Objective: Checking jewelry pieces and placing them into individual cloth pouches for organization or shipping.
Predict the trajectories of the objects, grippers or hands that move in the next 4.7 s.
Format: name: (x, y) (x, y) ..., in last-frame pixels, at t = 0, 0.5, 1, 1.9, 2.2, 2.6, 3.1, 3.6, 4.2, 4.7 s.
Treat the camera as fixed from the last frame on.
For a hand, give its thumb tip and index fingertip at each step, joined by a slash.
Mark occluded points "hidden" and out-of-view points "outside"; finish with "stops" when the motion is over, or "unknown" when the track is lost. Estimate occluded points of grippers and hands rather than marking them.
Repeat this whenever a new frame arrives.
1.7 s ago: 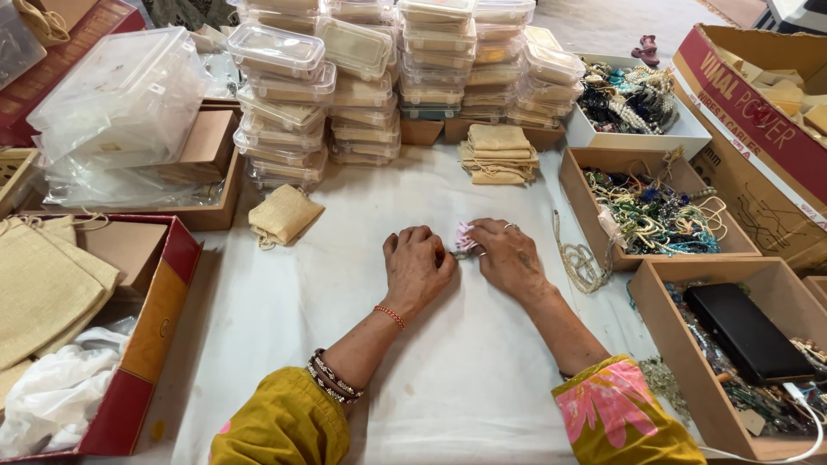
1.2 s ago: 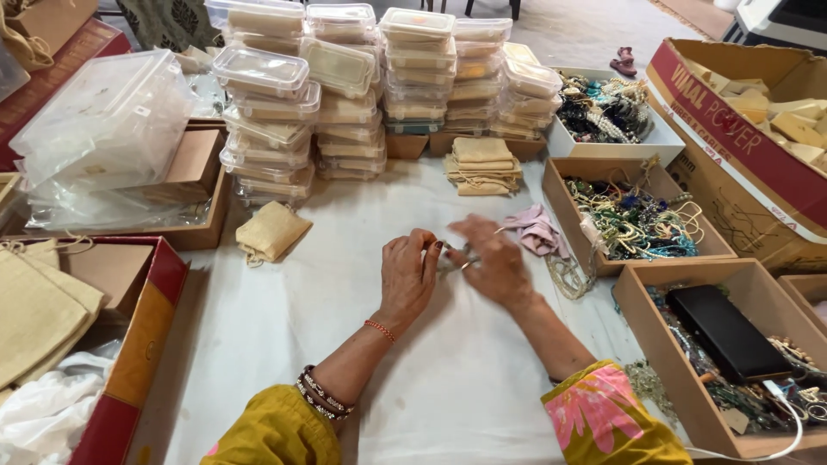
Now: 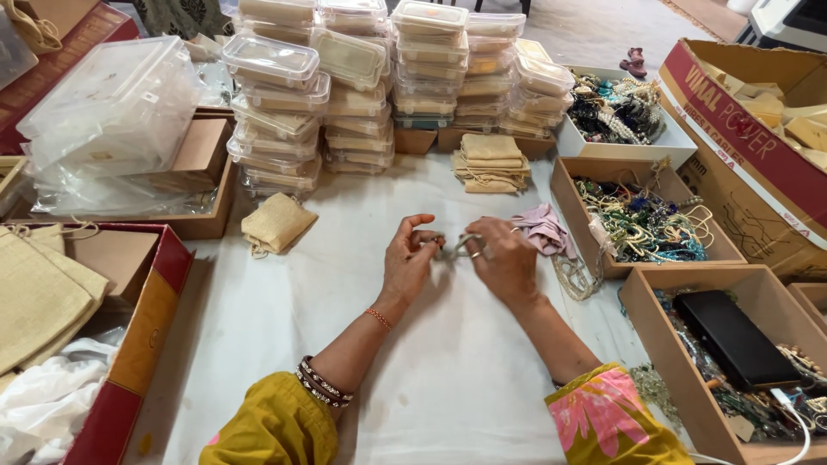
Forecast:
gray-green bead necklace: (451, 249) (454, 250) (436, 243) (437, 248) (439, 241) (441, 249) (446, 259) (448, 259) (446, 262) (454, 263)
left hand: (435, 245)/(432, 220) (448, 253)/(445, 224) (431, 234)/(423, 209) (427, 235)/(421, 210) (432, 256)/(434, 216) (446, 262)/(447, 231) (446, 253)/(443, 227) (447, 250)/(444, 235) (436, 260)/(438, 247) (432, 260)/(439, 258)
right hand: (468, 240)/(471, 231) (473, 242)/(472, 231) (453, 256)/(449, 244) (450, 263)/(457, 255) (450, 260)/(449, 250) (454, 254)/(455, 238) (456, 259)/(444, 242) (454, 252)/(448, 243) (454, 255)/(450, 244) (473, 263)/(454, 256)

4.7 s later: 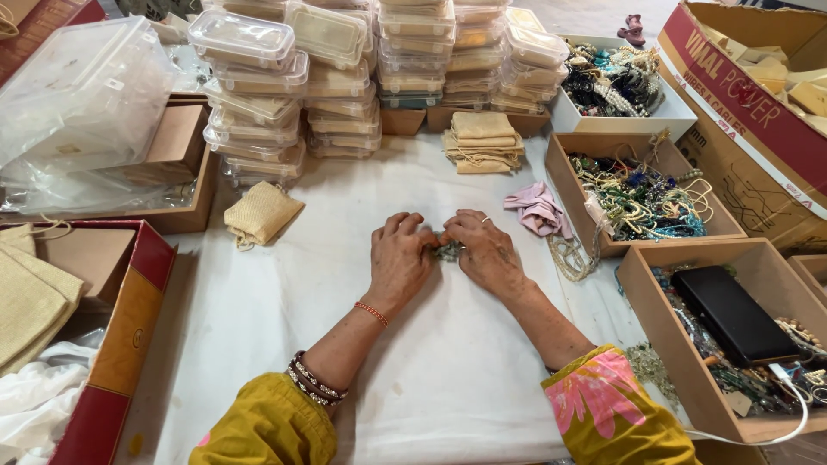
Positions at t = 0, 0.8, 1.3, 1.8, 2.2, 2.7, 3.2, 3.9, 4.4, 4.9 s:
gray-green bead necklace: (448, 248) (443, 234) (452, 239) (452, 227) (453, 244) (461, 230) stops
right hand: (468, 247)/(448, 240) (471, 235)/(451, 232) (477, 244)/(457, 236) (478, 238)/(458, 227) (477, 243)/(456, 239) (481, 237)/(464, 232) (483, 238)/(460, 228) (478, 239)/(457, 233) (478, 239)/(457, 237) (484, 239)/(462, 226)

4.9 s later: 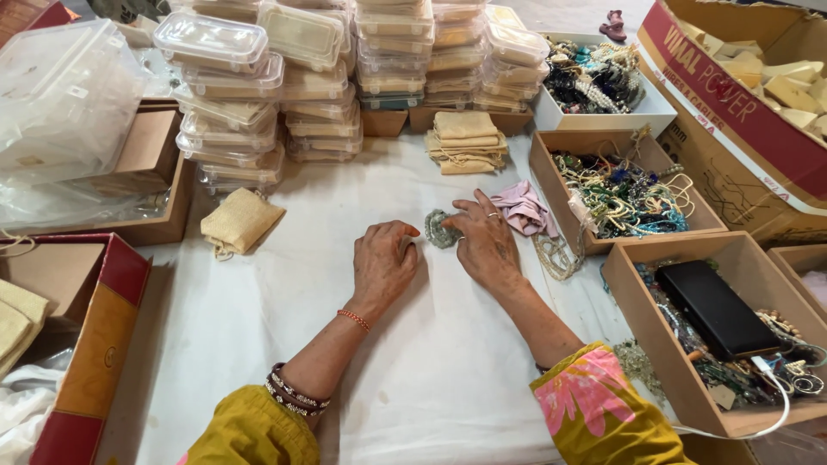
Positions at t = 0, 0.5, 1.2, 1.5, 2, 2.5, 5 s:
pink cloth: (522, 209) (500, 202) (422, 231) (423, 209) (451, 210) (460, 211) (546, 231)
left hand: (408, 248)/(415, 237) (409, 248)/(415, 236) (430, 255)/(422, 250) (428, 267)/(423, 241) (427, 273)/(424, 263) (297, 239)/(285, 207) outside
right hand: (469, 239)/(447, 227) (505, 216)/(496, 205) (440, 230)/(446, 194) (424, 238)/(416, 220) (444, 224)/(446, 214) (450, 226)/(455, 215) (458, 226)/(463, 185)

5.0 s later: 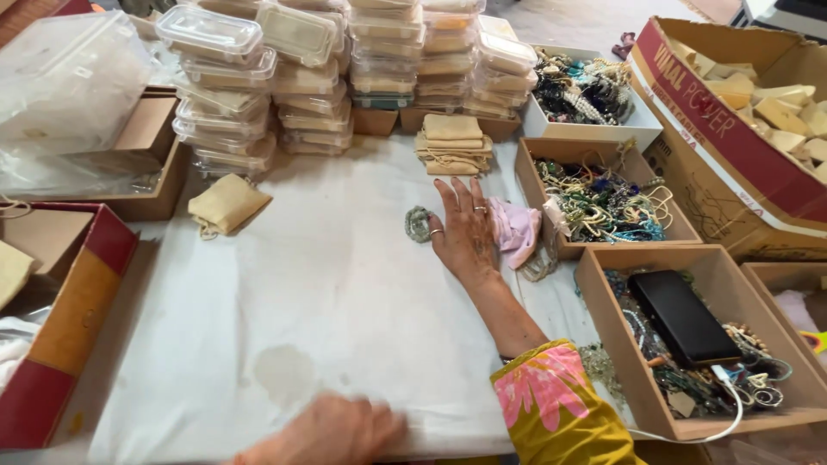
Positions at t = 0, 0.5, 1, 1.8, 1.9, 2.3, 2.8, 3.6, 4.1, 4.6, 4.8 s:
gray-green bead necklace: (419, 225) (419, 225) (419, 225) (414, 226) (414, 226) (433, 225) (449, 231) (451, 224) (452, 219) hidden hidden
beige drawstring pouch: hidden hidden (410, 434) (347, 200) (348, 199) (387, 217) (401, 231) (365, 215) stops
right hand: (434, 221)/(439, 182) (436, 206)/(454, 163) (424, 216)/(432, 175) (406, 244)/(407, 214) (407, 242)/(407, 212) (432, 233)/(431, 211) (448, 230)/(444, 211) (442, 233)/(442, 210) (443, 215)/(459, 175) (457, 231)/(457, 209) (455, 227)/(454, 210)

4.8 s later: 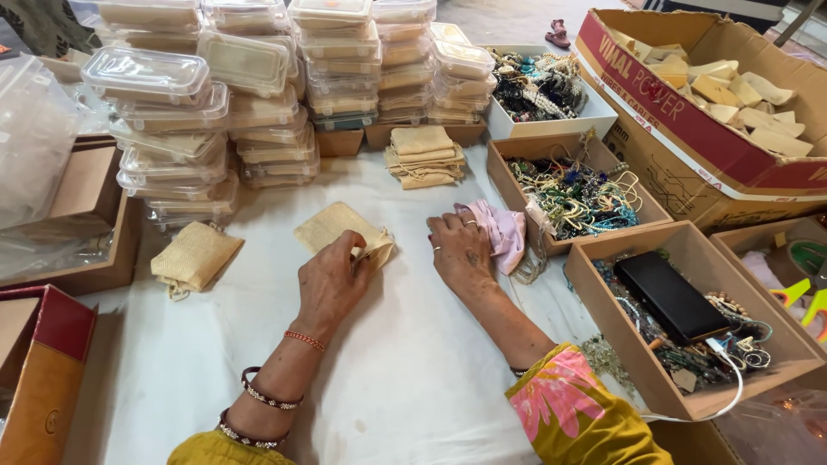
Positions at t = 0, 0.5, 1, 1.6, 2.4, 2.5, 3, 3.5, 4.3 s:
gray-green bead necklace: hidden hidden hidden (413, 245) (416, 245) (417, 243) (394, 256) (376, 255) (375, 252)
beige drawstring pouch: (342, 234) (343, 234) (337, 231) (340, 234) (347, 246) (345, 246) (352, 251) (344, 250) (342, 244)
left hand: (365, 260)/(359, 246) (367, 260)/(369, 253) (355, 258)/(354, 228) (364, 266)/(370, 242) (381, 273)/(381, 245) (377, 272)/(377, 245) (395, 280)/(395, 263) (380, 271)/(375, 262) (366, 260)/(365, 229)
right hand: (435, 238)/(431, 221) (438, 239)/(436, 218) (425, 247)/(423, 233) (419, 256)/(416, 245) (421, 253)/(418, 243) (424, 248)/(422, 240) (397, 244)/(394, 234) (401, 263)/(380, 248) (392, 258)/(391, 245)

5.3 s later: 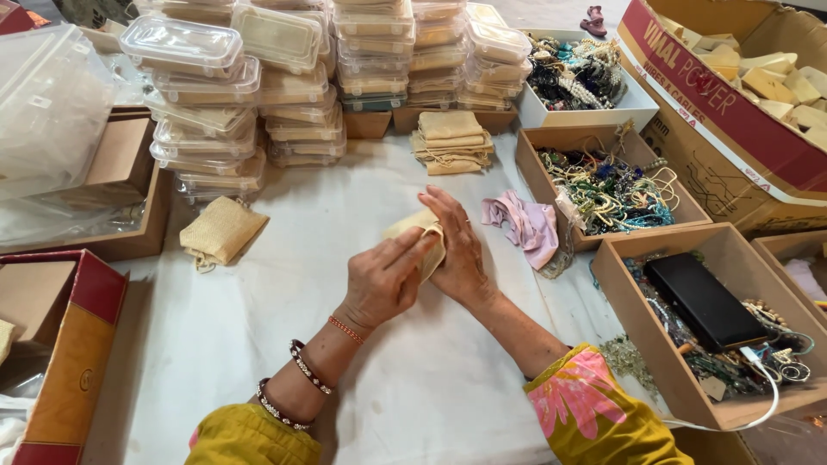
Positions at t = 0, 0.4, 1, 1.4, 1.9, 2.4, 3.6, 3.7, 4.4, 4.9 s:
beige drawstring pouch: (419, 242) (440, 214) (422, 212) (421, 220) (420, 219) (422, 228) (408, 237) (406, 237) (419, 233) (421, 229)
left hand: (411, 260)/(431, 235) (411, 241)/(386, 188) (413, 238)/(396, 241) (406, 232)/(402, 223) (415, 249)/(411, 233) (406, 236)/(411, 220) (382, 235)/(390, 224) (377, 233)/(388, 224) (408, 234)/(406, 213) (415, 234)/(403, 208)
right hand: (412, 245)/(424, 197) (451, 206)/(442, 199) (440, 216)/(429, 213) (438, 218)/(428, 210) (436, 221)/(428, 213) (435, 227)/(430, 205) (434, 243)/(421, 223) (427, 251)/(413, 223) (431, 222)/(427, 218) (441, 213)/(432, 211)

